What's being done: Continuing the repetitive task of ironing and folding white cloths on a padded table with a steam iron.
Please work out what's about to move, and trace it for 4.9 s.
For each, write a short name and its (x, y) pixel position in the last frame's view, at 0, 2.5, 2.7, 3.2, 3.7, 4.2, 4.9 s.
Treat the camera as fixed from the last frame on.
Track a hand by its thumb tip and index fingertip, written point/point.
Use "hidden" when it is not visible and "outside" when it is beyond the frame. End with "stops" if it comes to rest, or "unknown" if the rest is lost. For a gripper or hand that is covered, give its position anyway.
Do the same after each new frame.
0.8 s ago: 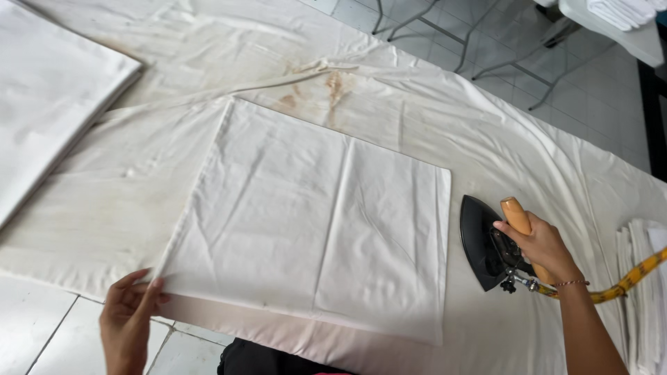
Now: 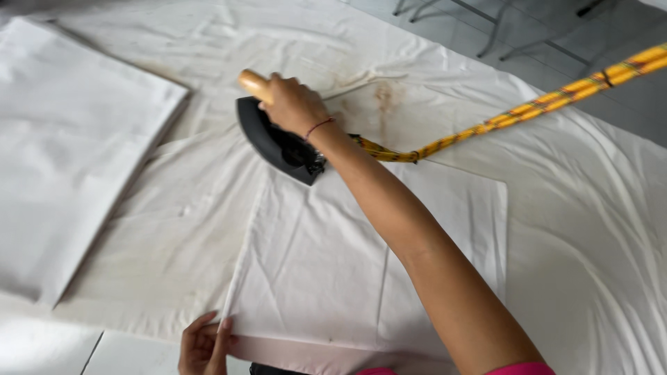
black steam iron with wooden handle: (277, 138) (520, 279) (491, 271) (267, 287) (366, 338) (528, 371) (269, 302)
white cloth with dark specks: (360, 260) hidden (367, 245) (369, 240) (376, 264) (379, 265) (379, 259)
right hand: (262, 112)/(275, 99) (540, 266)/(542, 269) (502, 258)/(503, 251) (247, 310)/(249, 303) (375, 358)/(369, 350) (539, 362)/outside (247, 322)/(249, 315)

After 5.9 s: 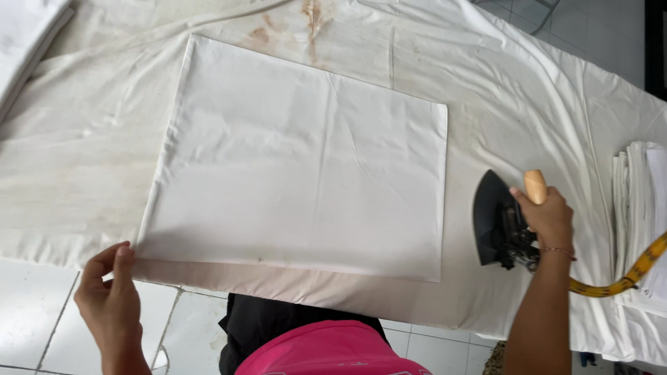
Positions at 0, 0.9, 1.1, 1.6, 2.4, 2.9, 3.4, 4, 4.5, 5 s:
white cloth with dark specks: (304, 169) (306, 173) (305, 259) (317, 196) (323, 123) (325, 157) (325, 170) (323, 170) (327, 165) (317, 173)
left hand: (124, 256)/(129, 252) (124, 265)/(107, 259) (96, 291)/(86, 260) (190, 103)/(192, 102) (190, 167)/(169, 169) (173, 201)/(167, 199) (179, 226)/(174, 227) (176, 223)/(173, 234) unknown
right hand: (514, 195)/(531, 207) (460, 289)/(467, 289) (531, 356)/(529, 344) (472, 160)/(470, 157) (448, 212)/(451, 231) (454, 249)/(454, 260) (449, 262)/(449, 273) (397, 240)/(408, 229) (218, 267)/(213, 230) (358, 243)/(363, 233)

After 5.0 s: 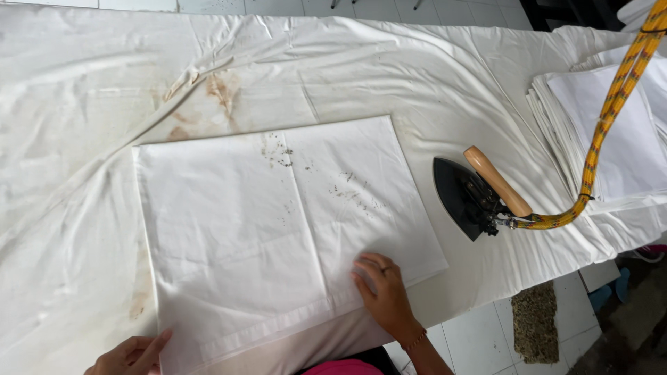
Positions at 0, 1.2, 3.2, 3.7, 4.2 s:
white cloth with dark specks: (287, 237) (333, 216) (581, 340) (647, 317) outside
left hand: (166, 337)/(164, 355) (270, 94)/(261, 94) unknown
right hand: (353, 284)/(354, 272) (358, 310)/(358, 312) outside outside outside

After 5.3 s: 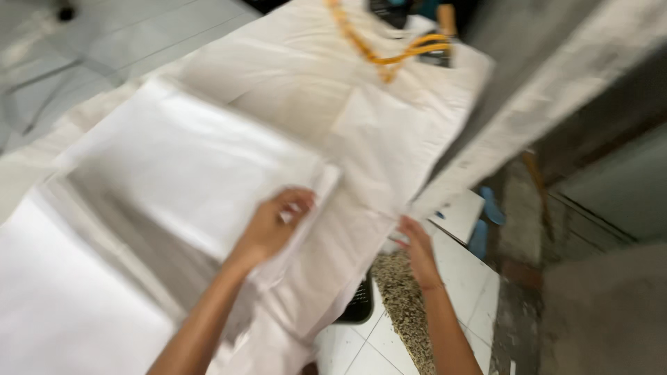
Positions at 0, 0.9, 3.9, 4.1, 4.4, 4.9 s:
plain white cloth: hidden (47, 349) hidden hidden hidden outside
left hand: (310, 214)/(317, 202) outside unknown
right hand: (402, 226)/(404, 221) outside unknown

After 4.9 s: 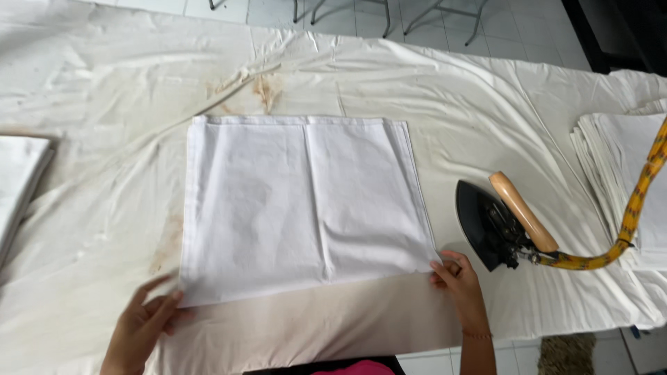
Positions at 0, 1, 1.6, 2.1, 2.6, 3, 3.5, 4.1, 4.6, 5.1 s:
black steam iron with wooden handle: (496, 223) (496, 223) (496, 223) (496, 223) (496, 223) (496, 223) (496, 223) (496, 223) (474, 218) (235, 169)
plain white cloth: (307, 206) (310, 239) (312, 232) (309, 236) (304, 230) (303, 231) (306, 232) (298, 234) stops
left hand: (176, 306)/(176, 287) (196, 168)/(189, 171) (203, 152)/(192, 151) (239, 237)/(213, 211) (178, 324)/(161, 325) (175, 329)/(164, 341) (191, 326)/(158, 314) (198, 329)/(164, 319) (174, 327)/(170, 342) (172, 328)/(172, 338)
right hand: (439, 271)/(445, 261) (410, 165)/(419, 154) (411, 157)/(420, 143) (381, 222)/(393, 202) (430, 298)/(440, 297) (439, 308)/(437, 318) (433, 302)/(448, 298) (487, 233)/(514, 220) (462, 201)/(487, 209) (208, 146)/(217, 127)

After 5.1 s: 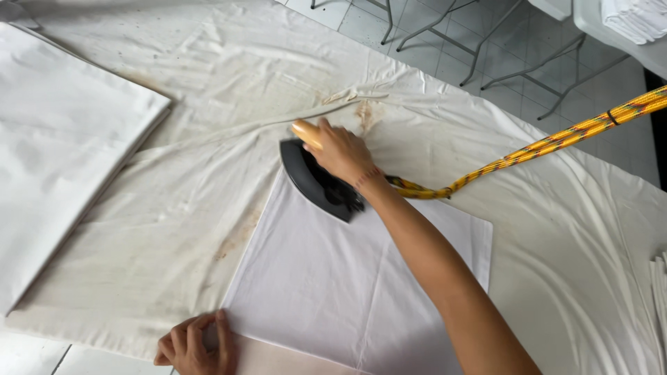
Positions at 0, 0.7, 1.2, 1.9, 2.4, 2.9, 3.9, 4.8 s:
black steam iron with wooden handle: (319, 178) (428, 225) (460, 242) (316, 198) (488, 309) (312, 274) outside (227, 305)
left hand: (218, 314)/(216, 324) (216, 317)/(208, 324) (220, 319)/(207, 321) (214, 319)/(212, 323) (217, 317)/(209, 327) (172, 345)/(170, 350) (223, 331)/(214, 340) outside
right hand: (311, 152)/(324, 137) (439, 209)/(433, 180) (461, 218)/(465, 212) (291, 164)/(311, 173) (510, 272)/(513, 306) (274, 283)/(307, 274) (509, 365)/(510, 368) (163, 345)/(192, 313)

